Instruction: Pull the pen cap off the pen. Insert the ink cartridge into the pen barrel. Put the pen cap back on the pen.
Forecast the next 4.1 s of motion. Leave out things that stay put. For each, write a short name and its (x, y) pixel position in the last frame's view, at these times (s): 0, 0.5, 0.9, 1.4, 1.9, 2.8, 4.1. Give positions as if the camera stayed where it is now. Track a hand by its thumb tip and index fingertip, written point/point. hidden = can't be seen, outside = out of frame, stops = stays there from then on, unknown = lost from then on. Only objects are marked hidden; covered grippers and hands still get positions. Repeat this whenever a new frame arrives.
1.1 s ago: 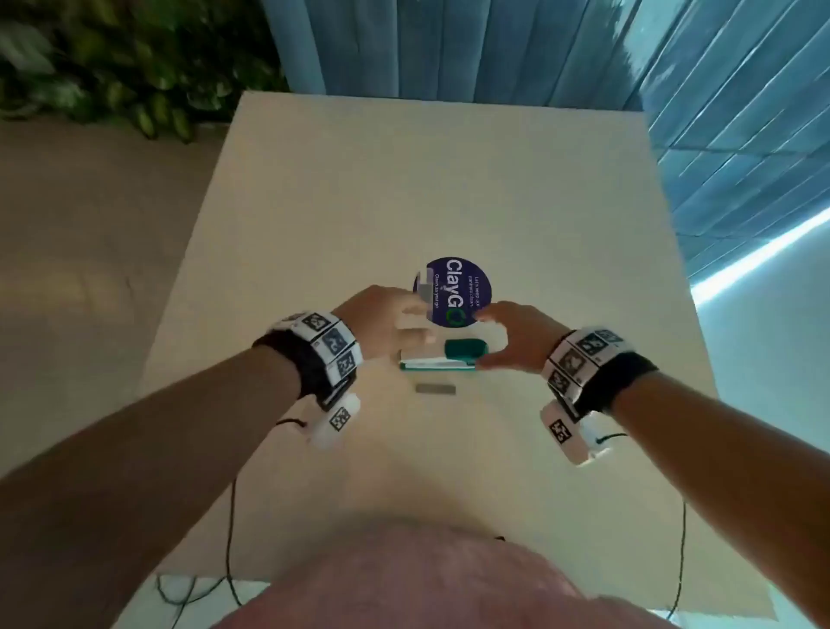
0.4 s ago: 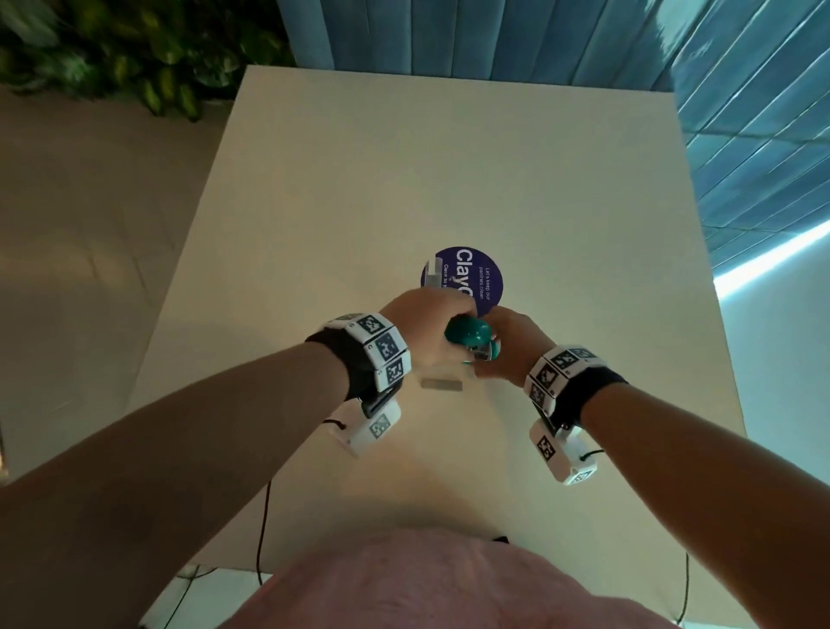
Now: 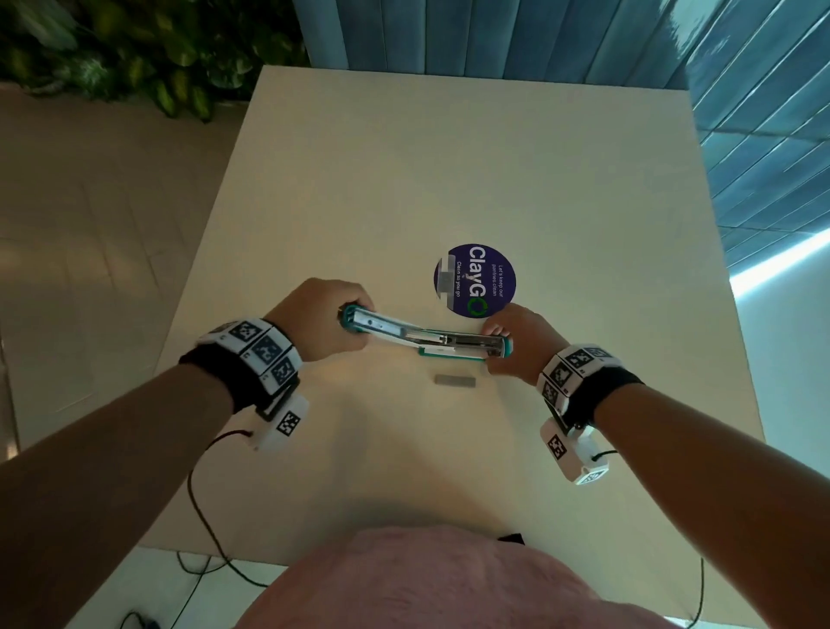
teal and white stapler: (428, 337) (420, 340) (424, 342) (420, 339) (420, 339) (423, 341) (485, 340)
left hand: (366, 340)/(372, 318) (353, 352)/(361, 330) (359, 352)/(363, 328) (353, 351)/(364, 330) (354, 351)/(363, 329) (354, 352)/(362, 328) (485, 352)/(487, 325)
right hand: (488, 368)/(484, 340) (463, 369)/(455, 335) (450, 391)/(443, 382) (468, 337)/(463, 335) (468, 339)/(458, 342) (477, 351)/(470, 321) (497, 358)/(495, 337)

